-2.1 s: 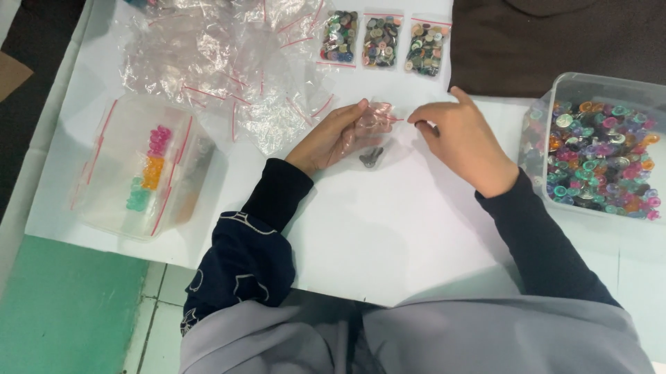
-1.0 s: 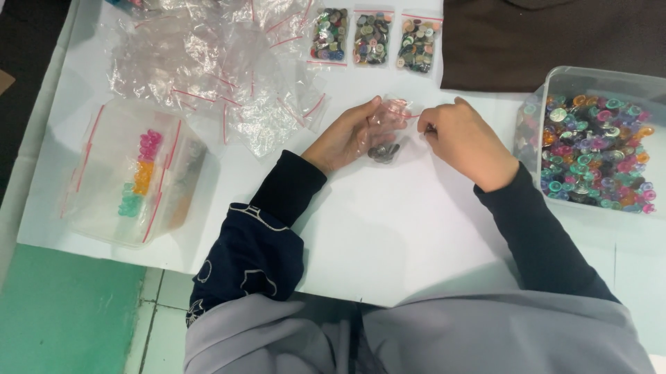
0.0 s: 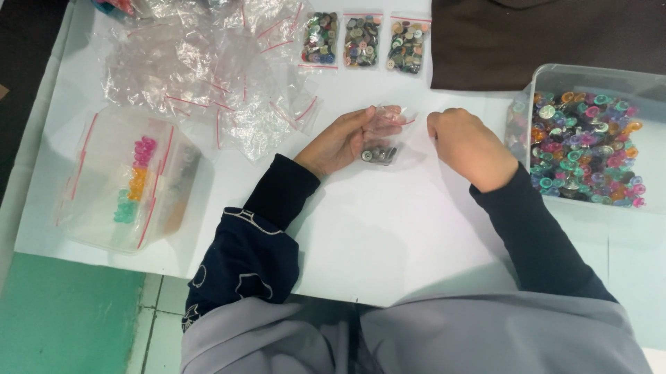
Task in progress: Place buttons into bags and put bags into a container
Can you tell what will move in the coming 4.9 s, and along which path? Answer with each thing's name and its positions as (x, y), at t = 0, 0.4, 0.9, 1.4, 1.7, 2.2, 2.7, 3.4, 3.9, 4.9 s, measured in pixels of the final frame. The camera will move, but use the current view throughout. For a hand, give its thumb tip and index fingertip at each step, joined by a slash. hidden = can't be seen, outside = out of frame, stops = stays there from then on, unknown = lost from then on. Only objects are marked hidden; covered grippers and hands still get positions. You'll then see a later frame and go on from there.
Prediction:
small zip bag of dark metallic buttons: (384, 138) (387, 143) (385, 134) (383, 129) (389, 111) (387, 113) (396, 105) (395, 115) (399, 117) (401, 124)
left hand: (375, 104)/(396, 115) (385, 115)/(408, 116) (371, 98)/(398, 108) (361, 95)/(395, 103) (356, 102)/(377, 80) (392, 137)/(388, 127) (398, 134)/(392, 111) (396, 140)/(391, 121) (395, 135)/(385, 114) (396, 131)/(390, 123)
right hand: (447, 138)/(440, 143) (408, 123)/(401, 114) (406, 114)/(407, 103) (398, 139)/(410, 101) (398, 116)/(396, 117) (398, 119)/(396, 124) (404, 115)/(404, 116) (397, 127)/(395, 125) (397, 129)/(395, 118) (398, 124)/(394, 119)

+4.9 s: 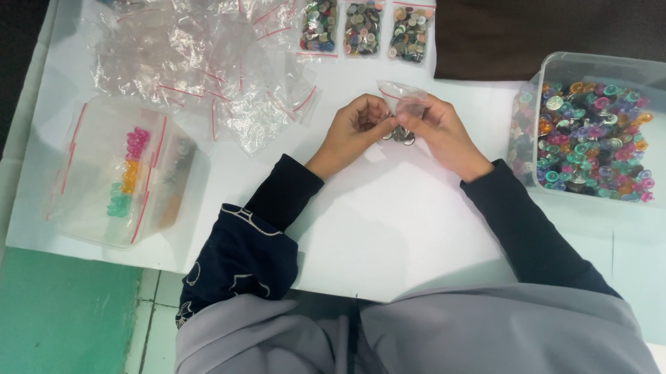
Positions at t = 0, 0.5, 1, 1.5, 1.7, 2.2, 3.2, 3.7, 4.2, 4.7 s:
small zip bag of dark metallic buttons: (401, 115) (410, 107) (414, 109) (408, 113) (400, 111) (393, 108) (394, 104) (399, 106) (403, 116) (399, 129)
left hand: (396, 122)/(390, 114) (399, 130)/(397, 112) (400, 127)/(398, 111) (389, 129)/(388, 119) (380, 125)/(383, 118) (394, 128)/(391, 113) (398, 133)/(387, 112) (402, 140)/(394, 114) (395, 120)/(395, 120) (393, 144)/(396, 127)
right hand: (398, 116)/(394, 110) (412, 96)/(414, 112) (398, 112)/(406, 104) (396, 116)/(400, 105) (402, 119)/(402, 108) (399, 118)/(399, 107) (403, 118)/(400, 104) (406, 118)/(405, 107) (406, 124)/(407, 112) (407, 120)/(402, 112)

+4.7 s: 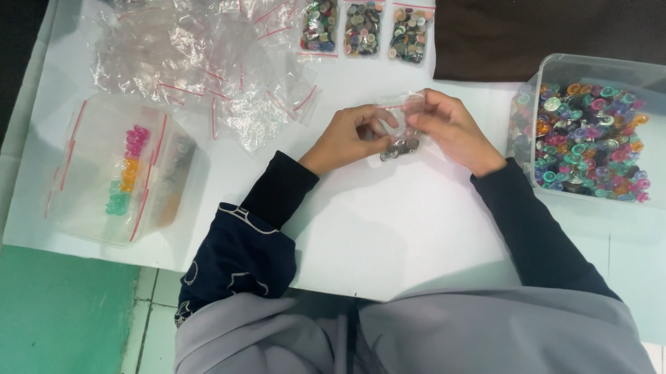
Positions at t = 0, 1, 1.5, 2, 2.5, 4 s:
small zip bag of dark metallic buttons: (399, 129) (393, 139) (393, 141) (392, 148) (389, 152) (245, 187)
left hand: (392, 144)/(396, 127) (384, 114)/(379, 117) (389, 119)/(386, 114) (392, 125)/(387, 124) (392, 125)/(388, 130) (254, 207)/(242, 201)
right hand: (407, 120)/(402, 112) (410, 111)/(414, 117) (406, 111)/(410, 117) (398, 122)/(404, 129) (396, 125)/(399, 132) (247, 186)/(247, 182)

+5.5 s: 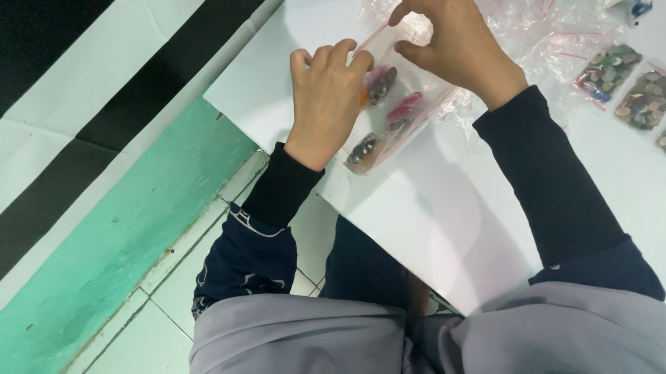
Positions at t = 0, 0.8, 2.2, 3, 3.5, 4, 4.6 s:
left hand: (342, 76)/(362, 68) (353, 67)/(345, 70) (526, 188)/(539, 166) outside outside outside outside
right hand: (395, 46)/(395, 25) (397, 33)/(392, 29) (579, 171)/(586, 150) outside outside outside outside

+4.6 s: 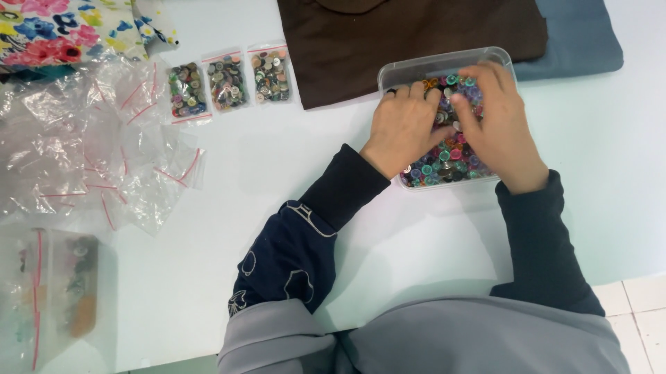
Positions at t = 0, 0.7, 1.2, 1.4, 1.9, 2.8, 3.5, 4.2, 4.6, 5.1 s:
left hand: (453, 129)/(430, 104) (419, 114)/(433, 74) (407, 125)/(419, 108) (414, 108)/(425, 85) (404, 132)/(409, 129) (395, 139)/(404, 132) (411, 132)/(416, 134) (314, 170)/(314, 164) (323, 180)/(324, 171) (322, 175)/(324, 169)
right hand: (458, 95)/(460, 75) (455, 108)/(449, 84) (444, 126)/(440, 97) (454, 102)/(448, 86) (436, 140)/(434, 128) (435, 142)/(431, 130) (437, 124)/(432, 117) (324, 203)/(323, 198) (337, 169)/(340, 163) (338, 162)/(339, 148)

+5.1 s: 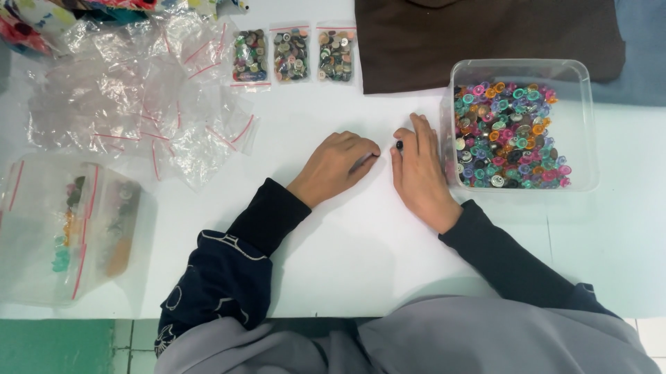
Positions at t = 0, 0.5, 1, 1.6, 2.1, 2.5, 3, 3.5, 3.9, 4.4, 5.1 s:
small black button: (374, 155) (372, 145) (377, 141) (375, 138) (380, 139) (380, 139) (380, 139) hidden hidden hidden hidden
small black button: hidden hidden hidden hidden hidden hidden hidden (506, 124) (500, 117) (419, 106) (327, 145)
small black button: hidden hidden hidden hidden hidden hidden (505, 151) (531, 120) (533, 115) (497, 138) (370, 140)
small black button: hidden hidden hidden hidden hidden hidden hidden (520, 130) (521, 129) (482, 136) (351, 148)
left hand: (372, 160)/(377, 154) (368, 151)/(374, 144) (374, 147)/(379, 136) (374, 146)/(375, 132) (394, 144)/(400, 121) (476, 156)/(487, 139) (460, 140)/(466, 158) (502, 121)/(507, 130) (502, 125)/(508, 120) (419, 115)/(428, 100) (331, 153)/(336, 135)
right hand: (392, 149)/(396, 136) (385, 173)/(389, 143) (383, 164)/(394, 132) (385, 165)/(393, 134) (410, 169)/(398, 148) (516, 165)/(511, 143) (507, 158)/(495, 155) (528, 131)/(510, 114) (529, 124)/(510, 106) (495, 144)/(481, 119) (356, 149)/(349, 143)

